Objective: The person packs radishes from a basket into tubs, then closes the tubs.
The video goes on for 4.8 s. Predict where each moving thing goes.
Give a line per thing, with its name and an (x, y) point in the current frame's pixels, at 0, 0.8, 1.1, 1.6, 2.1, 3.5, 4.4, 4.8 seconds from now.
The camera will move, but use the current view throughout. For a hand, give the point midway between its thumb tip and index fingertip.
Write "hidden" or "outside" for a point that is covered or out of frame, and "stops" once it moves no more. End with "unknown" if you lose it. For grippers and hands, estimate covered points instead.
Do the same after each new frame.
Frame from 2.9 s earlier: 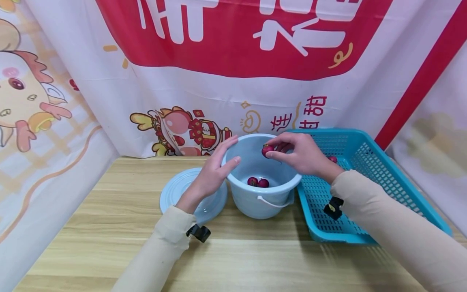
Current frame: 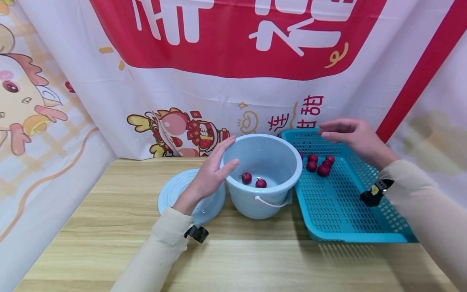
red radish: (323, 170) (323, 170) (323, 170) (323, 170) (322, 170) (322, 167) (325, 144) (322, 136)
right hand: (318, 130) (320, 137) (318, 146) (320, 159) (319, 165) (316, 164) (322, 140) (319, 132)

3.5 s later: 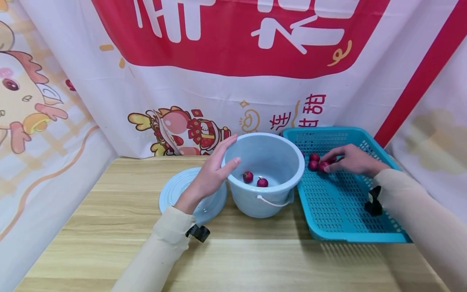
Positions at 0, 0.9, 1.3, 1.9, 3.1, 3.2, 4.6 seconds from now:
red radish: (324, 166) (328, 143) (325, 136) (302, 131) (268, 150) (268, 152) (267, 162)
right hand: (318, 164) (324, 140) (321, 131) (301, 126) (265, 147) (264, 149) (263, 155)

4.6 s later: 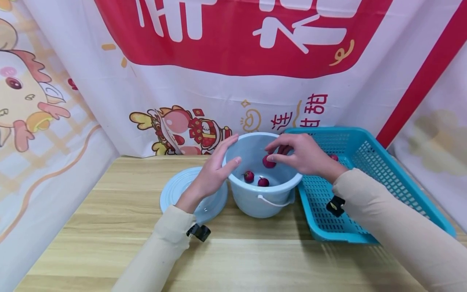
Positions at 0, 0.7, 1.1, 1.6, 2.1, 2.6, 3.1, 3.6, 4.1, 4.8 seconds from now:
red radish: (269, 161) (263, 175) stops
right hand: (264, 155) (266, 151) (281, 135) (306, 130) (317, 129) (320, 138) (316, 151) (313, 159) stops

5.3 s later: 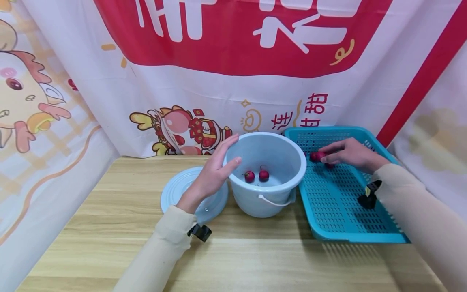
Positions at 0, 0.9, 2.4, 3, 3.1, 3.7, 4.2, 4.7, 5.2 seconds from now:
red radish: (320, 157) (314, 138) (267, 147) (264, 155) (263, 157) (262, 160) (263, 172) (264, 184) (264, 184)
right hand: (315, 156) (309, 136) (263, 146) (259, 156) (259, 157) (259, 160) (259, 161) (260, 159) (282, 136)

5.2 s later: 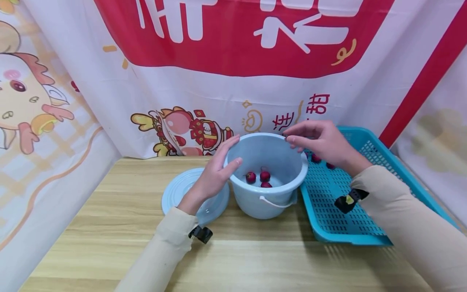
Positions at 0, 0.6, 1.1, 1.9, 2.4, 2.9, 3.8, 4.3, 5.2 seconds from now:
red radish: (331, 165) (331, 165) (331, 165) (331, 165) (331, 165) (331, 165) (332, 165) (332, 164) (329, 141)
right hand: (283, 136) (315, 126) (331, 122) (331, 131) (332, 144) (330, 157) (328, 163) (327, 161) (325, 138)

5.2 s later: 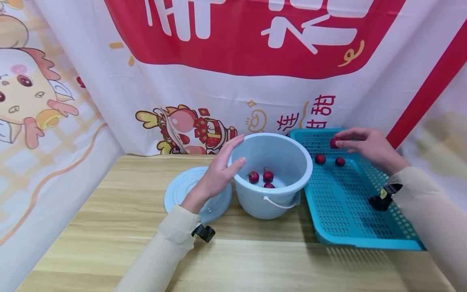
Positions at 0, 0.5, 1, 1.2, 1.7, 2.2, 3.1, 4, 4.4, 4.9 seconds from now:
red radish: (335, 143) (336, 138) (312, 133) (302, 134) (285, 143) (278, 150) (278, 183) stops
right hand: (330, 139) (331, 133) (309, 127) (298, 128) (278, 138) (272, 147) (269, 154) (292, 138) (312, 134) (325, 130)

